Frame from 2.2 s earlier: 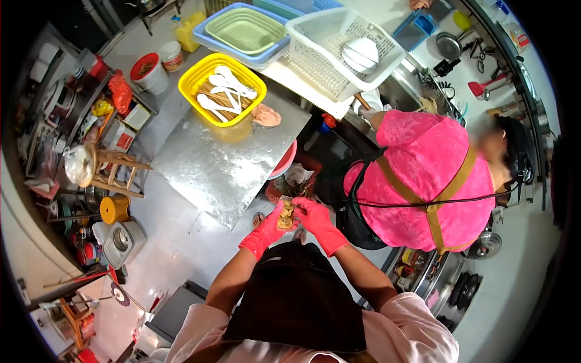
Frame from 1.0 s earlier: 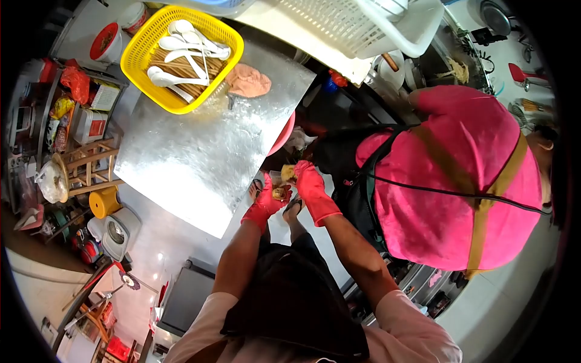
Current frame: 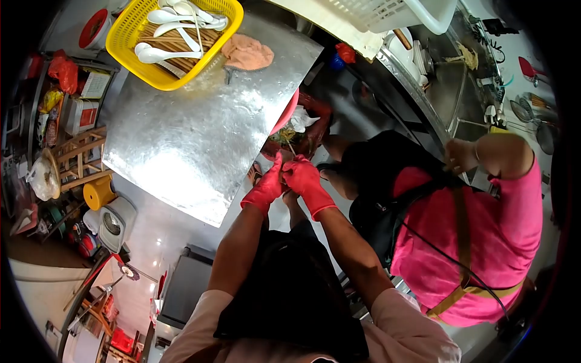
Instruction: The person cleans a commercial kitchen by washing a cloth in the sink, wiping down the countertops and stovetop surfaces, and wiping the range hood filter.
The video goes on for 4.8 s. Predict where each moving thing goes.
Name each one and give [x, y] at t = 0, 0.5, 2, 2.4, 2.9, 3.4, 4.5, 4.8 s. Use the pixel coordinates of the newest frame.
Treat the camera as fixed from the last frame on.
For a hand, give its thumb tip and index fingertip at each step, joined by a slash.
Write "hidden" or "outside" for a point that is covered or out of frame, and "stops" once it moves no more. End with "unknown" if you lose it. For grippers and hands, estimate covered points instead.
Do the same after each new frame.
small clear plastic tray: [285, 167] [287, 167] [297, 155] [307, 163] [318, 159] [353, 165] [316, 145] [302, 170]
left hand: [274, 155]/[297, 163] [284, 152]/[294, 159] [285, 142]/[302, 149] [297, 147]/[316, 155] [331, 158]/[311, 143] [364, 170]/[356, 143] [314, 130]/[323, 131] [296, 155]/[315, 155]
right hand: [286, 173]/[285, 167] [291, 165]/[292, 165] [331, 164]/[326, 165] [382, 195]/[354, 183] [377, 253]/[359, 241] [375, 283]/[367, 273] [363, 294]/[353, 283] [367, 293]/[360, 289]

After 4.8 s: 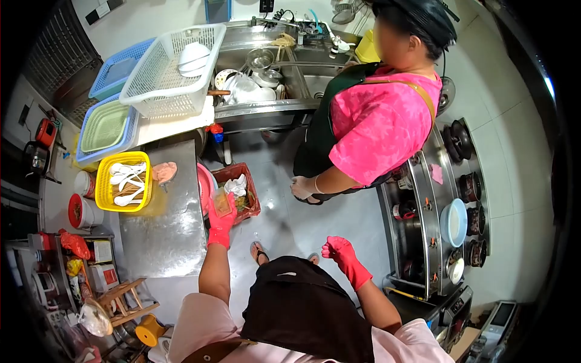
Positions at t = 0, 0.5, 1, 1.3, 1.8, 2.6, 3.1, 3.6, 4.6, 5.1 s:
small clear plastic tray: [221, 203] [302, 250] [416, 215] [430, 190] [435, 151] [436, 133] [441, 130] [432, 117] [415, 92] [413, 85]
long-handled steel ladle: hidden hidden hidden hidden [445, 78] [445, 78] [445, 78] [445, 78] [427, 79] [428, 70]
left hand: [209, 197]/[222, 191] [294, 236]/[310, 237] [420, 203]/[423, 211] [433, 178]/[438, 187] [436, 139]/[441, 147] [436, 122]/[439, 130] [441, 119]/[443, 125] [431, 106]/[435, 114] [412, 82]/[416, 90] [388, 36]/[388, 33]
right hand: [331, 239]/[326, 242] [378, 237]/[364, 240] [448, 222]/[436, 216] [454, 204]/[446, 201] [458, 163]/[447, 160] [449, 149]/[446, 149] [443, 141]/[438, 141] [437, 123]/[431, 124] [405, 96]/[406, 97] [419, 77]/[419, 77]

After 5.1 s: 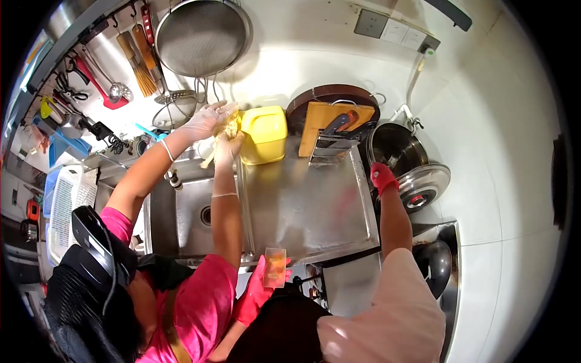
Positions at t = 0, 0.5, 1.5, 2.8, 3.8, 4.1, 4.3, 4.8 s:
small clear plastic tray: [275, 268] [271, 268] [224, 247] [205, 215] stops
long-handled steel ladle: [385, 165] [396, 165] [348, 262] [202, 226] [163, 216] [162, 211] [167, 210] [201, 209]
left hand: [232, 147]/[242, 130] [235, 183]/[248, 178] [212, 241]/[221, 240] [202, 229]/[205, 228] [194, 233]/[198, 236] [195, 231]/[195, 233] [195, 231]/[194, 233] [191, 227]/[190, 227]
right hand: [372, 169]/[373, 170] [399, 168]/[400, 157] [395, 308]/[386, 316] [252, 284]/[249, 285] [214, 273]/[211, 273] [210, 274]/[208, 272] [214, 275]/[211, 274] [245, 286]/[237, 281]

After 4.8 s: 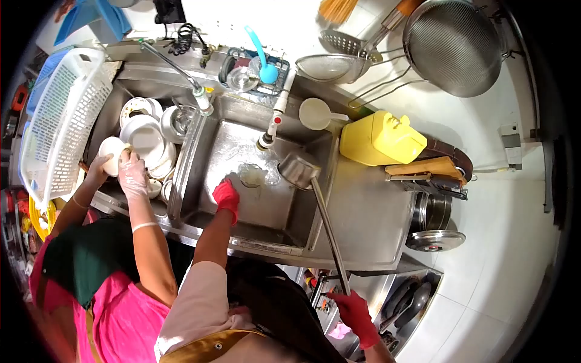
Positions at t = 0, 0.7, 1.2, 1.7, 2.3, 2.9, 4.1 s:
small clear plastic tray: [252, 175] [254, 172] [252, 167] [270, 183] [300, 207] [304, 214] [351, 303]
long-handled steel ladle: [323, 211] [396, 269] [383, 264] [413, 261] [423, 230] [416, 230] [408, 238]
left hand: [232, 186]/[228, 184] [255, 181]/[254, 174] [258, 173]/[253, 173] [275, 194]/[271, 191] [298, 197]/[302, 201] [312, 206]/[306, 206] [345, 309]/[358, 294]
right hand: [337, 302]/[329, 295] [366, 338]/[362, 339] [363, 337]/[360, 337] [378, 320]/[378, 314] [398, 241]/[396, 238] [385, 253]/[396, 248] [341, 322]/[348, 322]

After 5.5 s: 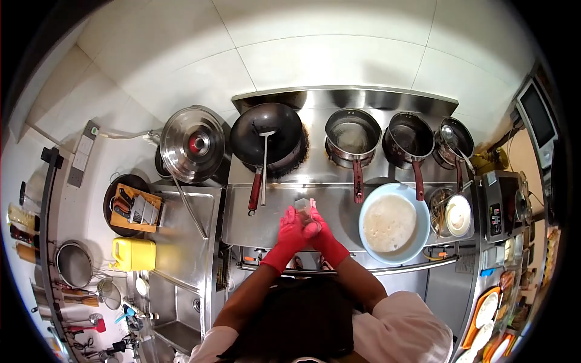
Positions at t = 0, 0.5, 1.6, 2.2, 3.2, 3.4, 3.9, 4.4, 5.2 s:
small clear plastic tray: [304, 211] [292, 224] [281, 227] [226, 243] [265, 236] [293, 240] [385, 276] [476, 309] [500, 283]
pink cleaning cloth: [310, 221] [302, 229] [315, 213] [314, 225] [329, 215] [331, 219] [331, 219] [331, 219] hidden
left hand: [311, 226]/[295, 208] [289, 208]/[292, 210] [269, 224]/[283, 227] [216, 245]/[226, 240] [257, 239]/[268, 236] [278, 236]/[292, 237] [380, 265]/[389, 273] [478, 305]/[479, 305] [506, 274]/[504, 276]
right hand: [319, 204]/[301, 209] [299, 212]/[288, 223] [310, 211]/[315, 211] [304, 229]/[307, 217] [322, 228]/[324, 213] [336, 255]/[338, 257] [408, 323]/[405, 323] [449, 348]/[448, 344] unknown

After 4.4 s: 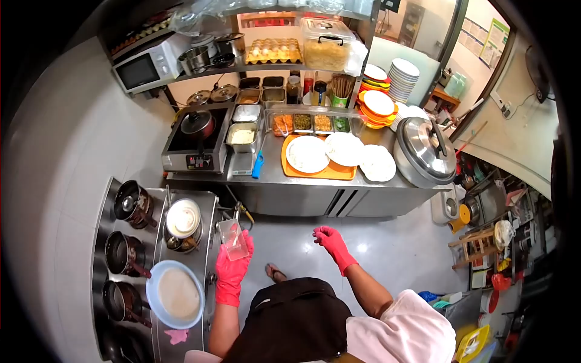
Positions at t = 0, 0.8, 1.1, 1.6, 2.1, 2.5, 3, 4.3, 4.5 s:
small clear plastic tray: [233, 240] [239, 175] [244, 175] [256, 171] [252, 173] [251, 173] [250, 189] [249, 194] [249, 195]
left hand: [220, 244]/[235, 228] [224, 171]/[236, 164] [231, 175]/[241, 168] [243, 170]/[250, 163] [238, 173]/[248, 164] [237, 172]/[248, 164] [235, 189]/[245, 180] [234, 195]/[244, 186] [235, 196]/[245, 188]
right hand: [318, 233]/[315, 232] [358, 82]/[358, 82] [353, 62]/[354, 61] [352, 58]/[354, 60] [359, 64]/[357, 66] stops

